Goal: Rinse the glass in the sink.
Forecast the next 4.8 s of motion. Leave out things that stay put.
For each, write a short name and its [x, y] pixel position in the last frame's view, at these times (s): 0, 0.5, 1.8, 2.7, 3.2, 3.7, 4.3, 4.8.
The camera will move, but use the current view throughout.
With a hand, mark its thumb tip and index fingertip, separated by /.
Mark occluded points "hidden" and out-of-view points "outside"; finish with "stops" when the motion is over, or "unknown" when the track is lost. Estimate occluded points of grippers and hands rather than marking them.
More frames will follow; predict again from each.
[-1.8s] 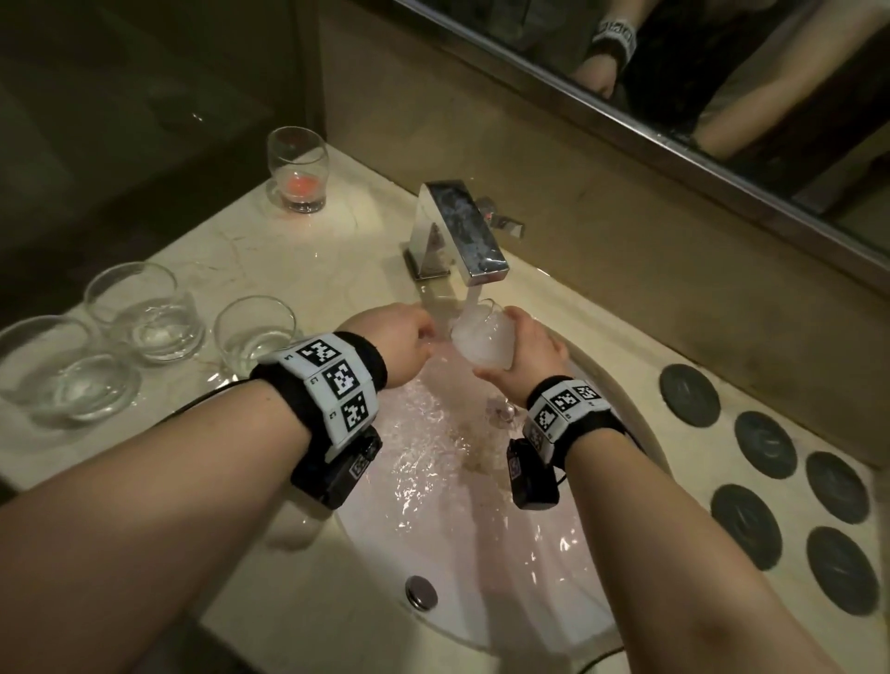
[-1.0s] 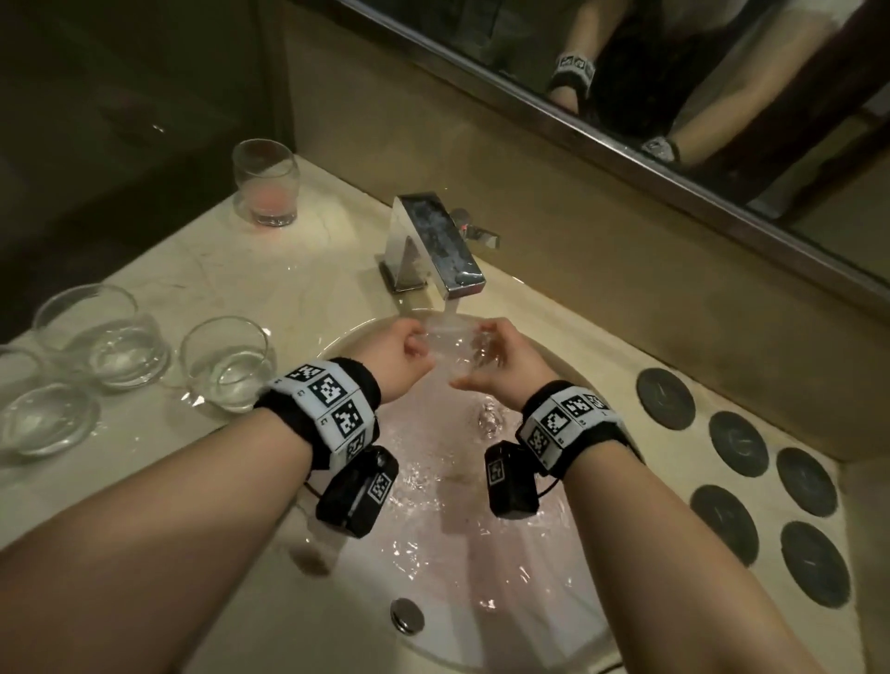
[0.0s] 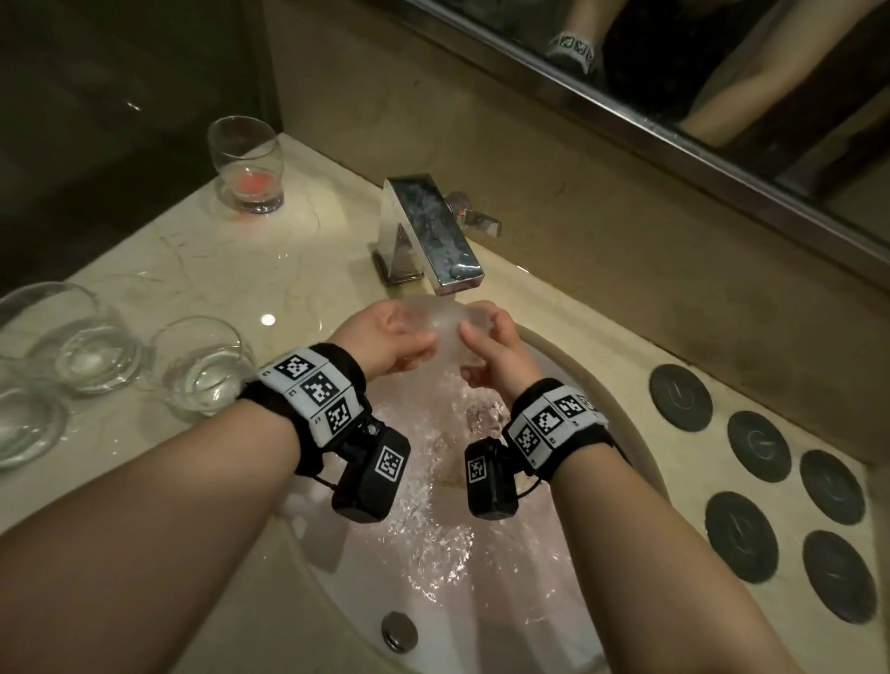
clear drinking glass: [438, 331] [432, 335] [434, 329] [430, 333] [444, 339] [460, 348] [481, 387] [366, 421]
left hand: [437, 337]/[430, 317] [436, 334]/[436, 319] [406, 320]/[401, 327] [431, 328]/[431, 311] [445, 367]/[450, 365] [444, 354]/[447, 339] [392, 382]/[398, 375] [280, 467]/[294, 429]
right hand: [453, 324]/[462, 309] [461, 306]/[465, 313] [418, 339]/[449, 296] [448, 311]/[461, 319] [428, 386]/[453, 310] [442, 383]/[469, 322] [520, 393]/[474, 329] [256, 497]/[404, 395]

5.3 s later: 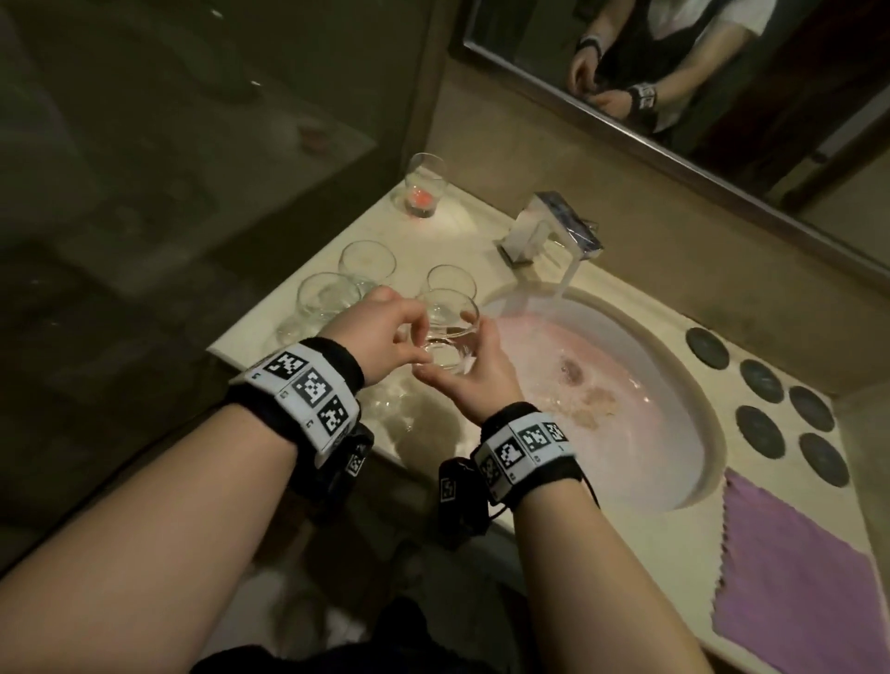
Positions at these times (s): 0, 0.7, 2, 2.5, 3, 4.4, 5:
clear drinking glass: [445, 331] [406, 350] [413, 326] stops
clear drinking glass: [424, 185] [424, 185] [424, 185] [429, 184] [436, 169] [553, 307] [555, 306]
left hand: [430, 355]/[420, 345] [400, 367]/[393, 360] [439, 170]/[433, 169] [446, 188]/[439, 169] [449, 165]/[433, 164] [564, 305]/[537, 273] [563, 306]/[538, 274]
right hand: [409, 367]/[458, 313] [500, 347]/[538, 310] [519, 215]/[524, 195] [515, 203]/[514, 187] [529, 211]/[527, 196] [548, 324]/[572, 298] [557, 324]/[572, 290]

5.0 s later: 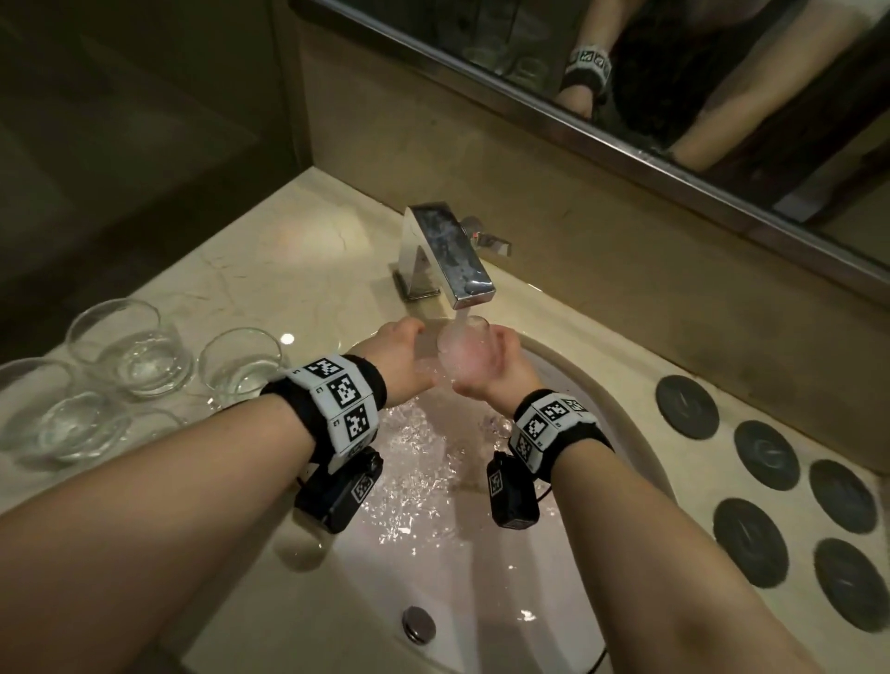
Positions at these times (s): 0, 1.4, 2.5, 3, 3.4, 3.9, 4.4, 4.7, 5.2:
clear drinking glass: [470, 352] [468, 342] [478, 339] [473, 337] [475, 369] [463, 345] [465, 341] [455, 342] [450, 337]
left hand: [441, 373]/[421, 320] [428, 377]/[409, 331] [439, 373]/[421, 327] [440, 373]/[421, 326] [444, 380]/[424, 339] [447, 356]/[434, 350] [446, 314]/[438, 339] [460, 347]/[451, 338] [436, 344]/[425, 329]
right hand: [449, 387]/[484, 333] [451, 375]/[488, 322] [466, 374]/[498, 317] [459, 372]/[489, 313] [492, 404]/[492, 330] [456, 380]/[486, 330] [470, 342]/[479, 319] [468, 322]/[471, 324] [443, 345]/[472, 305]

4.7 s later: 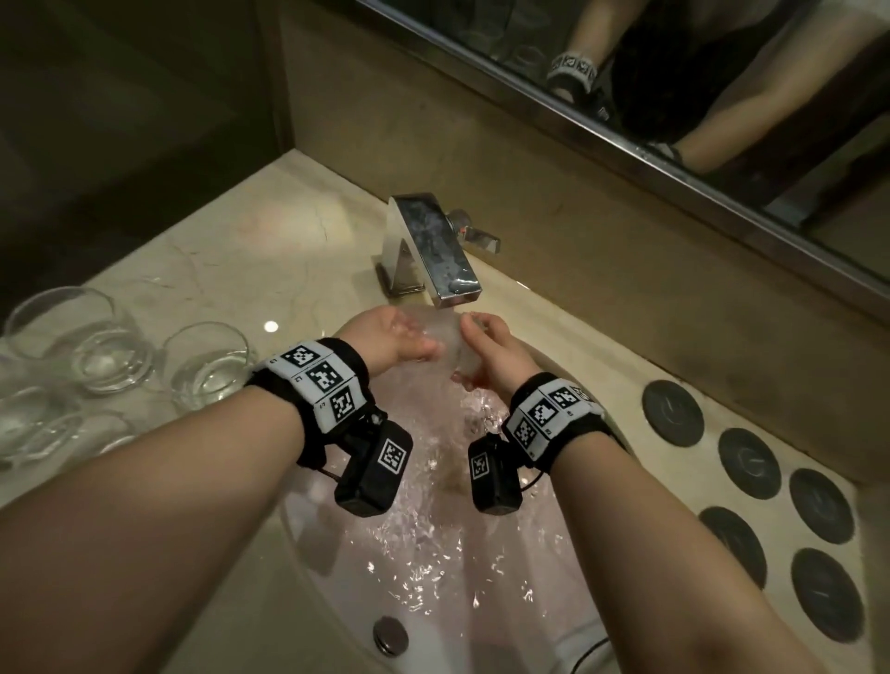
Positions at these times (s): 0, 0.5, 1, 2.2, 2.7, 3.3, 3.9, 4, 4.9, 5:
clear drinking glass: [438, 342] [433, 336] [427, 339] [427, 342] [418, 347] [433, 409] [401, 494] [404, 500] [323, 589] [279, 581]
left hand: [443, 348]/[434, 338] [418, 344]/[407, 327] [422, 366]/[419, 339] [415, 336]/[418, 329] [409, 343]/[406, 335] [423, 417]/[421, 408] [367, 496]/[365, 506] [371, 501]/[366, 517] [301, 639]/[307, 623] [261, 640]/[262, 631]
right hand: [452, 321]/[455, 323] [425, 345]/[457, 303] [441, 320]/[465, 320] [452, 321]/[454, 316] [502, 275]/[500, 234] [505, 369]/[499, 314] [401, 482]/[449, 434] [405, 488]/[455, 437] [285, 645]/[347, 463] [253, 639]/[312, 450]

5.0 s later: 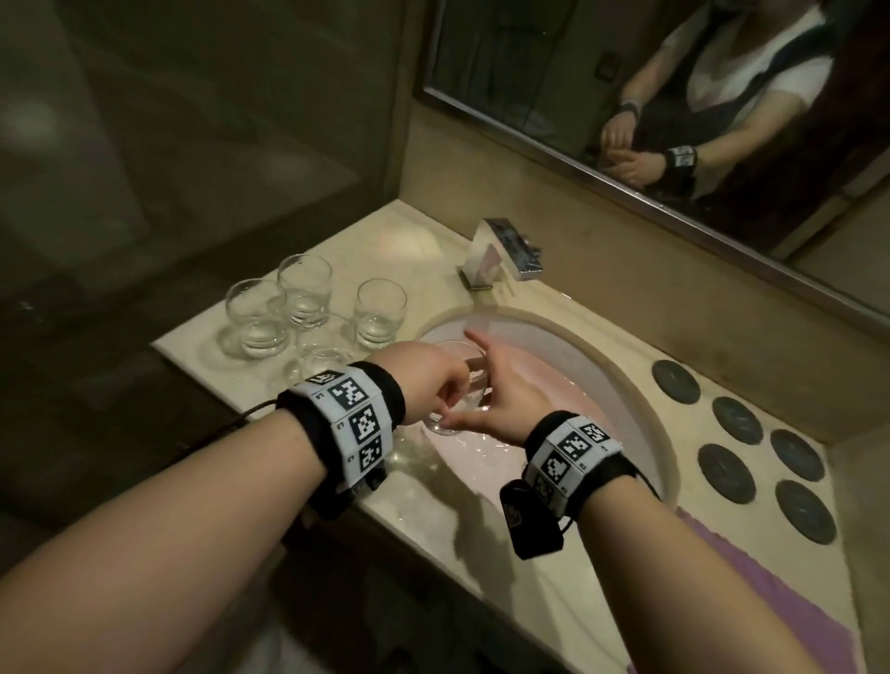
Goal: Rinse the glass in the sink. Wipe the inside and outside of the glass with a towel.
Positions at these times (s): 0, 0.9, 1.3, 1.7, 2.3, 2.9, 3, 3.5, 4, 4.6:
clear drinking glass: [456, 386] [390, 369] [385, 372] [382, 376] [388, 374] [394, 371] [408, 365] [543, 401] [633, 403] [650, 433]
purple towel: [772, 598] [772, 598] [772, 598] [772, 598] [772, 598] [772, 598] [772, 598] [772, 598] [772, 598] [703, 647]
left hand: [453, 407]/[454, 401] [326, 360]/[339, 345] [308, 360]/[319, 359] [309, 365]/[317, 357] [398, 374]/[404, 367] [387, 379]/[389, 384] [405, 372]/[407, 383] [543, 395]/[542, 387] [611, 384]/[620, 387] [641, 415]/[647, 420]
right hand: [439, 421]/[465, 331] [372, 403]/[406, 339] [367, 402]/[398, 338] [366, 412]/[407, 338] [472, 392]/[509, 362] [525, 422]/[550, 403] [535, 429]/[555, 408] [669, 490]/[678, 476] [733, 565]/[740, 544] [747, 562]/[756, 585]

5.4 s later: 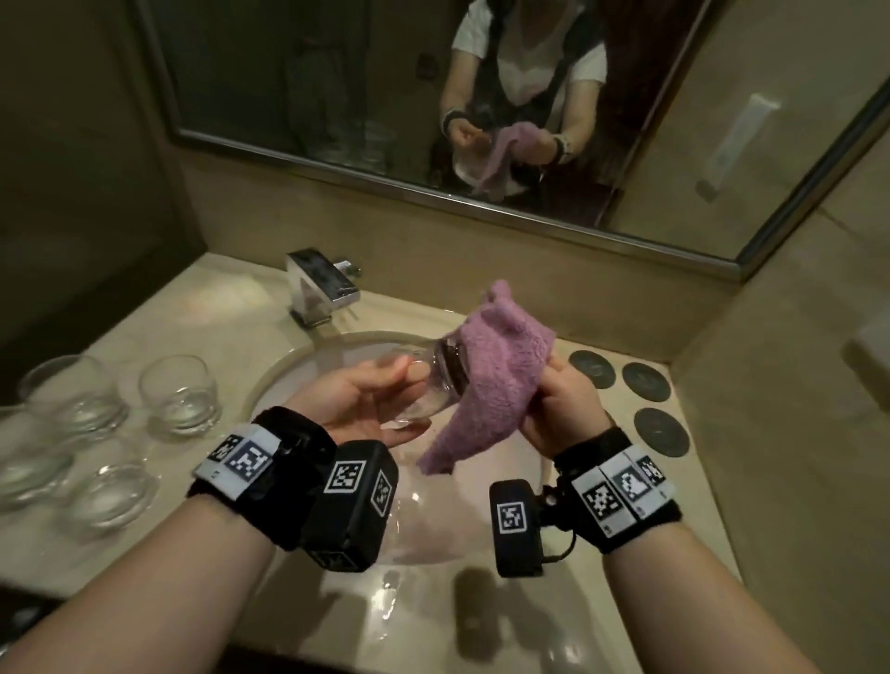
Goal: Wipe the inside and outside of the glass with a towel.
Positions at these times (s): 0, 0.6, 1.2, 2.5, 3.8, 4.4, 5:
clear drinking glass: [428, 378] [423, 350] [399, 311] [409, 274] [401, 256] [416, 240] [413, 255]
purple towel: [496, 372] [442, 402] [435, 317] [401, 287] [411, 263] [422, 263] [426, 260]
left hand: [409, 365]/[416, 357] [424, 382]/[425, 370] [405, 296]/[413, 303] [387, 243]/[417, 257] [392, 234]/[419, 224] [390, 232]/[396, 222] [386, 205]/[405, 249]
right hand: [499, 360]/[488, 330] [461, 331]/[433, 351] [448, 314]/[430, 311] [447, 233]/[405, 250] [447, 225]/[410, 243] [443, 241]/[426, 241] [458, 215]/[420, 229]

